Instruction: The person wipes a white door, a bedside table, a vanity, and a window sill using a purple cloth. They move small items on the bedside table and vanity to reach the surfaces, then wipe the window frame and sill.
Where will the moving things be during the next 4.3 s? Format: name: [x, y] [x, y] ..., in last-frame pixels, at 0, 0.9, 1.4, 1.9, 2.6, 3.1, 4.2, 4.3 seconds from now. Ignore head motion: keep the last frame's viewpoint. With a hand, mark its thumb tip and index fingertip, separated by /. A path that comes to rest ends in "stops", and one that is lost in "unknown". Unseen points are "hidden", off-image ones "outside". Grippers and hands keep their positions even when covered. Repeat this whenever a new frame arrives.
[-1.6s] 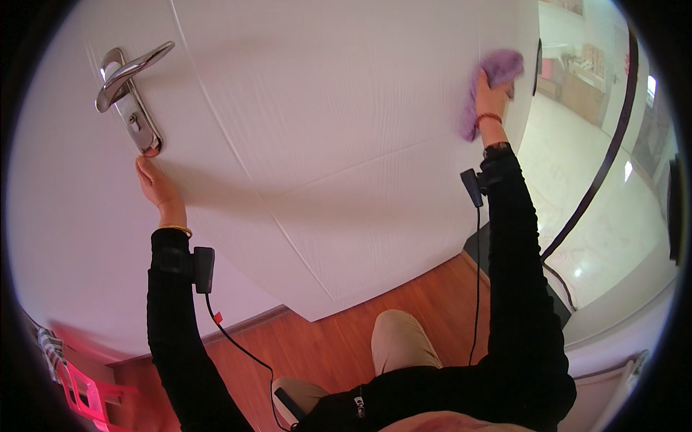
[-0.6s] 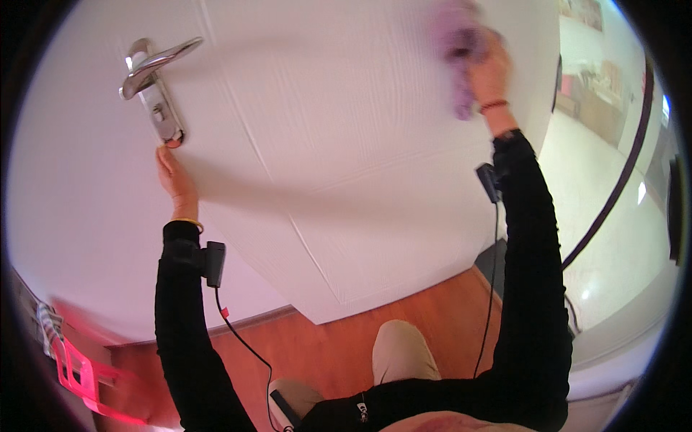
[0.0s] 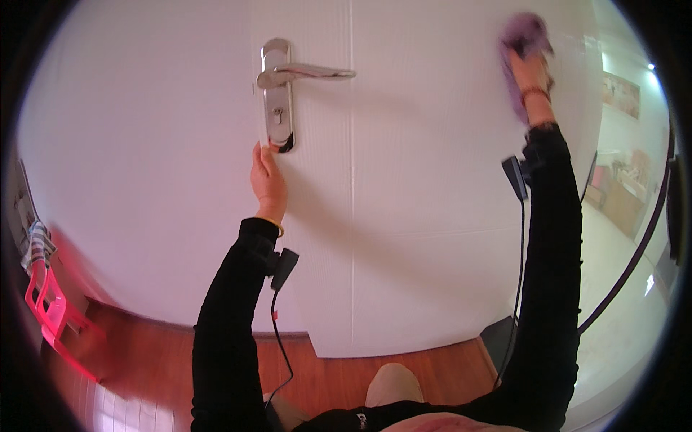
purple cloth: [524, 54] [339, 232] [418, 308] [480, 244] [515, 268] [335, 337] [344, 360] [333, 360]
left hand: [263, 147]/[270, 147] [305, 153]/[301, 143] [294, 155]/[288, 148] [280, 162]/[276, 153] [273, 240]/[260, 235] [276, 237]/[246, 230] [272, 239]/[253, 226] [272, 238]/[253, 225]
right hand: [507, 49]/[532, 44] [335, 244]/[311, 235] [421, 311]/[412, 308] [469, 240]/[483, 240] [510, 264]/[510, 266] [326, 336]/[331, 334] [361, 349]/[350, 348] [347, 350]/[336, 349]

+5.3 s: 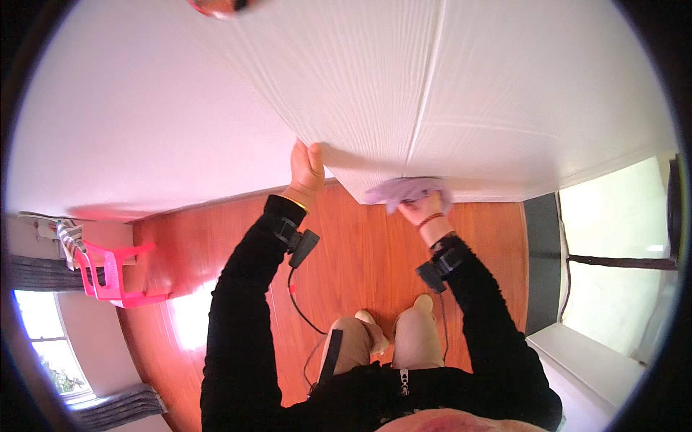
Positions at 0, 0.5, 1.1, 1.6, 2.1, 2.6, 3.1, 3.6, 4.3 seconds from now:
purple cloth: [408, 192] [422, 187] [514, 225] hidden hidden hidden hidden hidden hidden
left hand: [314, 143]/[313, 136] [352, 231]/[354, 187] [472, 286]/[503, 124] unknown
right hand: [427, 179]/[413, 173] [431, 170]/[410, 162] [579, 240]/[554, 228] unknown

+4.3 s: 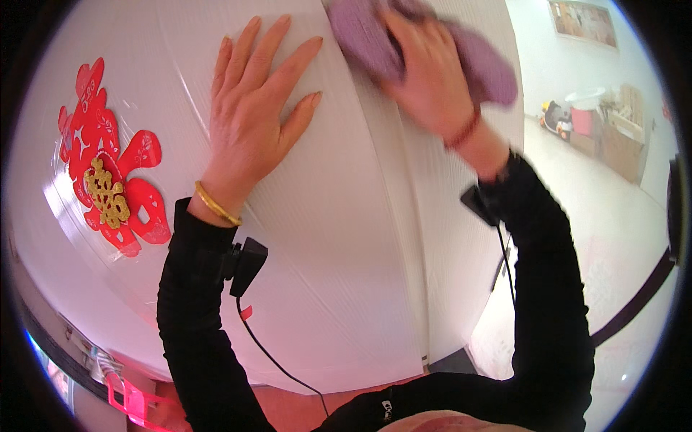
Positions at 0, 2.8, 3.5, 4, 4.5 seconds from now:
purple cloth: [416, 45] [500, 249] [444, 292] [474, 312] [453, 316]
left hand: [310, 90]/[321, 41] [301, 235]/[292, 216] [359, 354]/[370, 351] [365, 337]/[370, 327] [381, 333]/[386, 327]
right hand: [383, 71]/[379, 22] [492, 247]/[505, 237] [441, 259]/[462, 233] [466, 309]/[472, 302] [435, 322]/[442, 312]

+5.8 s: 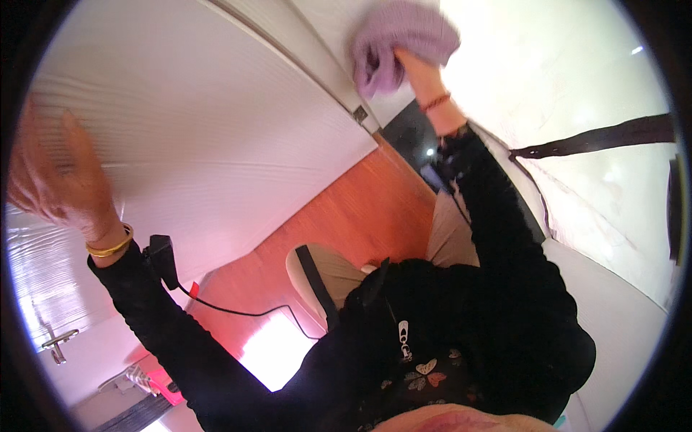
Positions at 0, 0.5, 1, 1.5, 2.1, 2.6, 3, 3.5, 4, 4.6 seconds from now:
purple cloth: [400, 45] [397, 108] [409, 111] [407, 100] outside hidden hidden hidden hidden hidden
right hand: [386, 55]/[387, 46] [381, 103]/[388, 95] [397, 102]/[399, 98] [398, 88]/[397, 85] outside unknown

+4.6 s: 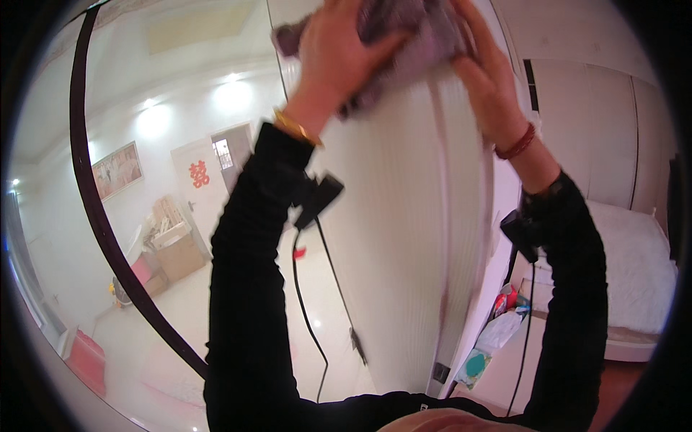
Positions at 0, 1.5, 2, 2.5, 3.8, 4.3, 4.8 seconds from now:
purple cloth: [389, 45] [403, 260] [392, 332] [385, 363] [432, 396] [397, 337] [382, 380]
left hand: [394, 36]/outside [405, 266]/[395, 232] [321, 125]/[308, 108] [374, 350]/[359, 349] [441, 394]/[424, 384] [392, 338]/[380, 325] [374, 372]/[362, 367]
right hand: [457, 52]/outside [436, 67]/[438, 17] unknown

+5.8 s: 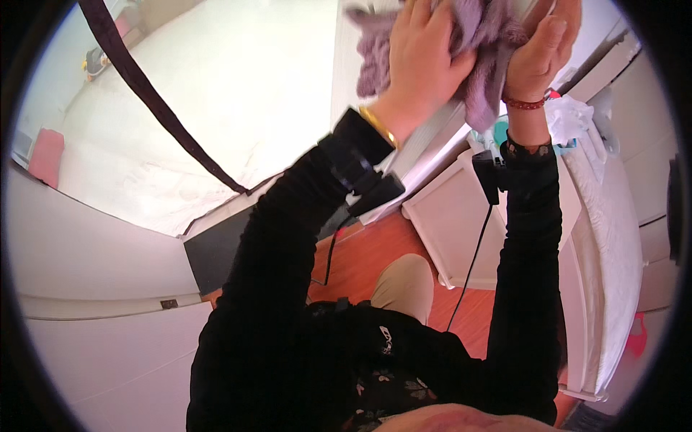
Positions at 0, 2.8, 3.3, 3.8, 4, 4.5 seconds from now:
purple cloth: [449, 52] [344, 162] [376, 228] [381, 186] [384, 163] [605, 82]
left hand: [470, 50]/outside [342, 152]/[340, 149] [375, 218]/[366, 220] [393, 173]/[386, 163] [411, 187]/[408, 164] [440, 47]/outside

